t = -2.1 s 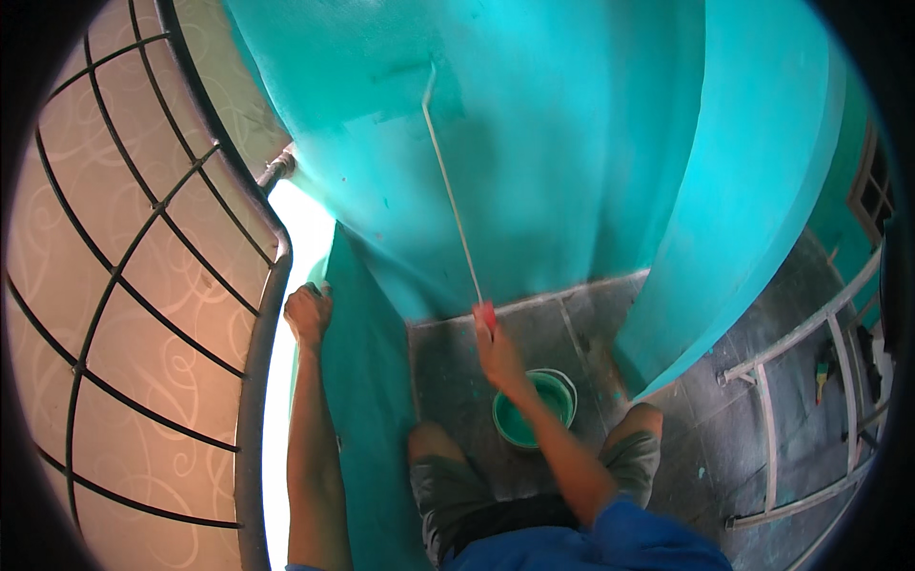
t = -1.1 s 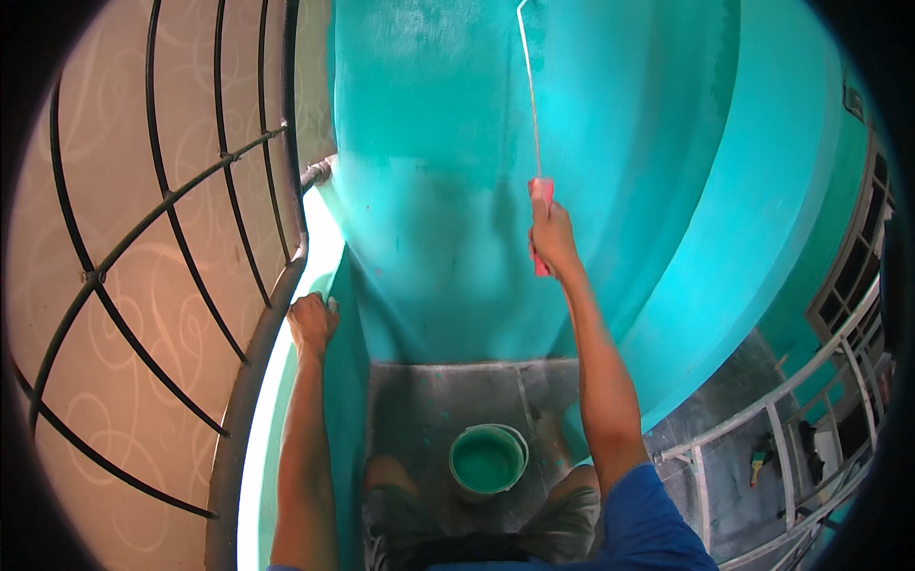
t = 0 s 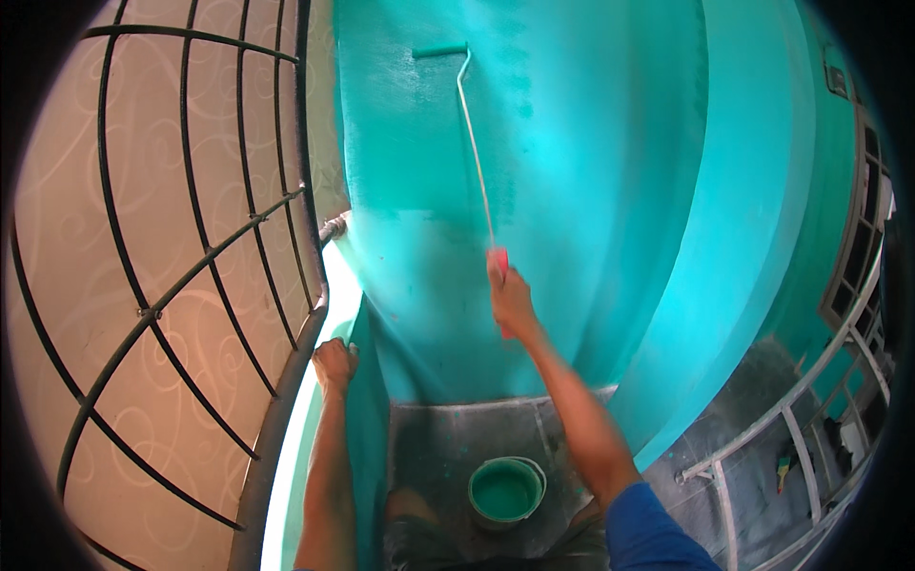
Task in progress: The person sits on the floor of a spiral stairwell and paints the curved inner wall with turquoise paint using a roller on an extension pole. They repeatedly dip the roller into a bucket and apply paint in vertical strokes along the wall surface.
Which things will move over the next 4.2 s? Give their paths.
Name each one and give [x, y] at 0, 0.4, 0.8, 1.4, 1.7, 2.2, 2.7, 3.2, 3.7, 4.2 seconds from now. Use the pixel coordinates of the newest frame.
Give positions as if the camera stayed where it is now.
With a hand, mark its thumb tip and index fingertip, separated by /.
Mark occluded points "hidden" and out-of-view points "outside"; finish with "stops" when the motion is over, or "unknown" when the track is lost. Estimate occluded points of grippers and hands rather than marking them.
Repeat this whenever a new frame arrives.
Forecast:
long paint roller with red handle: [482, 188] [466, 153] [455, 120] [492, 383] [547, 388] [582, 440] [604, 475] [593, 479] [594, 481] [585, 497]
left hand: [353, 347]/[342, 352] [357, 347]/[346, 352] [353, 349]/[343, 353] [352, 349]/[341, 354] [355, 347]/[339, 350] [352, 348]/[332, 345] [352, 343]/[330, 338] [352, 342]/[329, 338] [354, 342]/[333, 338] [507, 512]/[494, 523]
right hand: [491, 264]/[498, 275] [473, 215]/[481, 235] [458, 183]/[464, 211] [506, 478]/[516, 471] [565, 501]/[579, 497] [666, 482]/[679, 476] [697, 476]/[709, 460] [650, 475]/[660, 457] [664, 483]/[671, 466] [672, 509]/[680, 497]

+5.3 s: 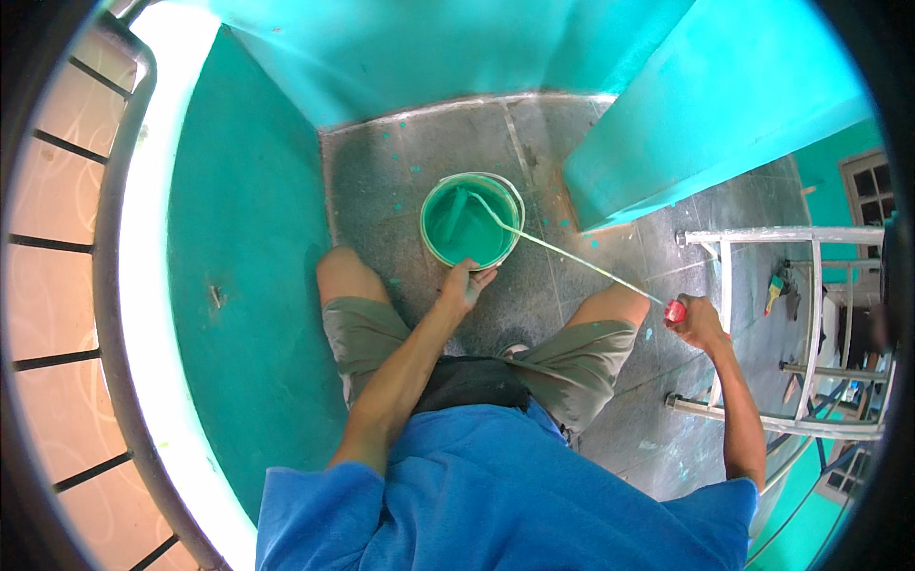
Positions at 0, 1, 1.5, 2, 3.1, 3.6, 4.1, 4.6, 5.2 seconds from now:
long paint roller with red handle: [569, 256] [561, 238] [555, 224] [522, 45] [500, 22] outside outside [520, 35] outside
paint bucket: [470, 223] [458, 178] stops
left hand: [476, 261]/[479, 252] [402, 170]/[380, 156] [215, 112]/[199, 82] [226, 107]/[197, 84] [223, 103]/[192, 79] stops
right hand: [669, 324]/[680, 314] [648, 327]/[658, 313] [628, 329]/[629, 315] [557, 196]/[551, 187] [515, 158]/[521, 140] [564, 30]/[567, 26] [546, 18]/[545, 13] [539, 162]/[541, 151] [613, 28]/[606, 25]

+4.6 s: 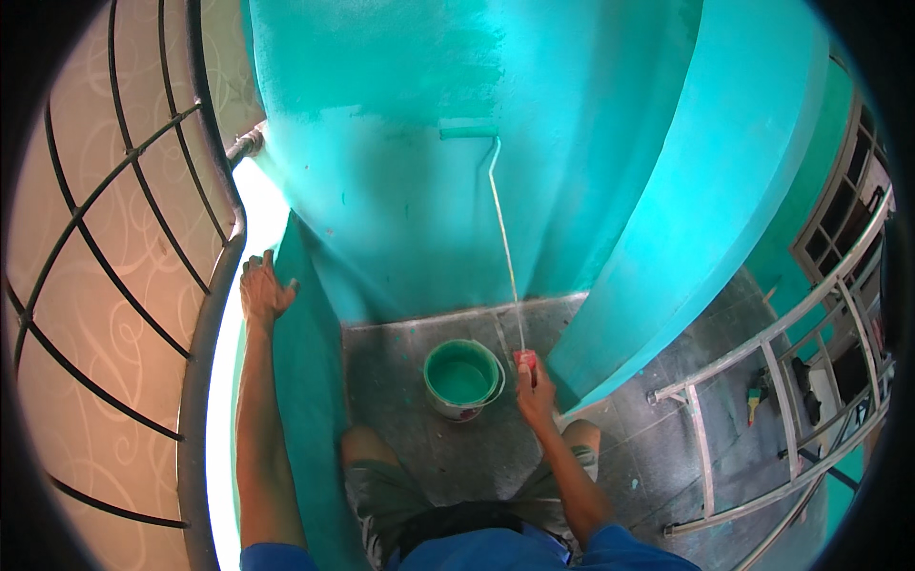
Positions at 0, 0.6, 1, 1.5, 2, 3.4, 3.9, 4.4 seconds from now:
long paint roller with red handle: [510, 268] [560, 172] [551, 208] [533, 258] [572, 236] [539, 207] [535, 251] [535, 237]
right hand: [525, 365]/[526, 356] [571, 261]/[568, 255] [561, 294]/[560, 284] [547, 349]/[546, 350] [580, 316]/[575, 325] [554, 295]/[550, 306] [546, 342]/[547, 347] [550, 330]/[550, 330]

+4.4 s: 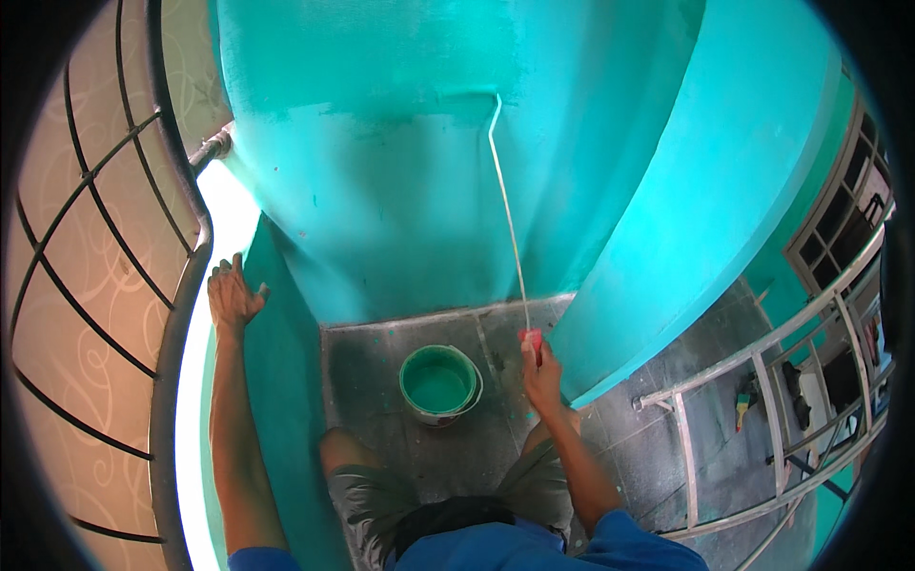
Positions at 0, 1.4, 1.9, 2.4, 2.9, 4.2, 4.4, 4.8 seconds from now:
long paint roller with red handle: [513, 243] [477, 173] [460, 225] [458, 279] [433, 232] [472, 94] [469, 157] [464, 95]
right hand: [528, 342]/[529, 341] [485, 289]/[491, 292] [466, 330]/[471, 335] [475, 387]/[474, 387] [450, 343]/[451, 342] [482, 189]/[477, 216] [480, 259]/[478, 270] [477, 193]/[475, 218]

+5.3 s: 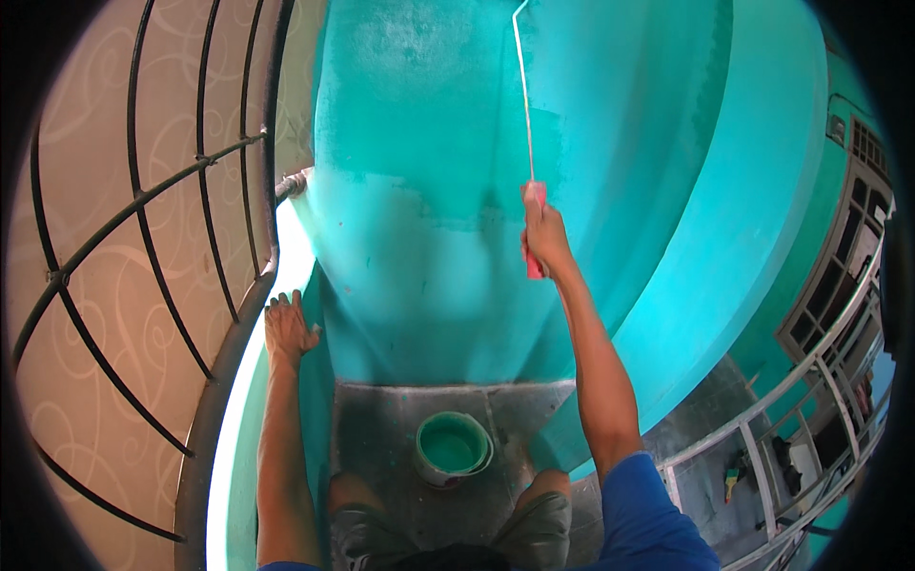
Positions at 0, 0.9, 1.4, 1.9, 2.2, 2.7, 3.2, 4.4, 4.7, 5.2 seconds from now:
long paint roller with red handle: [528, 128] [552, 261] [573, 145] [575, 96] [537, 206] [475, 374] [518, 422] [534, 449] [527, 443] [539, 453]
left hand: [313, 327]/[294, 300] [313, 328]/[292, 300] [312, 327]/[292, 301] [311, 329]/[292, 301] [311, 327]/[294, 301] [305, 327]/[288, 297] [313, 318]/[295, 291] [302, 314]/[285, 279] stops
right hand: [532, 190]/[526, 222] [554, 348]/[546, 361] [578, 209]/[566, 231] [580, 142]/[569, 171] [536, 287]/[532, 300] [480, 463]/[478, 463] [563, 497]/[567, 487] [599, 452]/[614, 446] [591, 442]/[607, 435] [609, 464]/[622, 456]

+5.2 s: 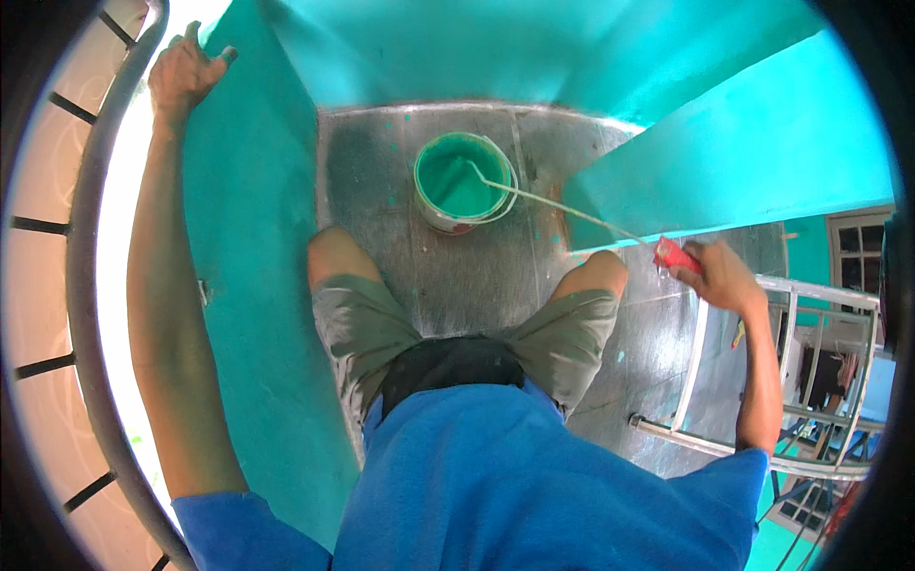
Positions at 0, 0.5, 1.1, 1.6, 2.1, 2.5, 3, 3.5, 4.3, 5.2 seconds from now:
long paint roller with red handle: [583, 216] [577, 243] [538, 158] [355, 55] [310, 12] [298, 22] [345, 51] [333, 28] [298, 17] [284, 49]
left hand: [227, 47]/[197, 22] [229, 53]/[195, 38] [228, 57]/[195, 43] [231, 58]/[201, 43] [234, 53]/[202, 40] [226, 56]/[197, 44] stops
right hand: [676, 270]/[690, 264] [676, 320]/[686, 316] [646, 305]/[647, 297] [414, 207]/[421, 203] [333, 136]/[348, 131] [317, 152]/[327, 151] [364, 185]/[375, 183] [350, 159]/[355, 153] [323, 145]/[332, 136] [317, 169]/[321, 156]

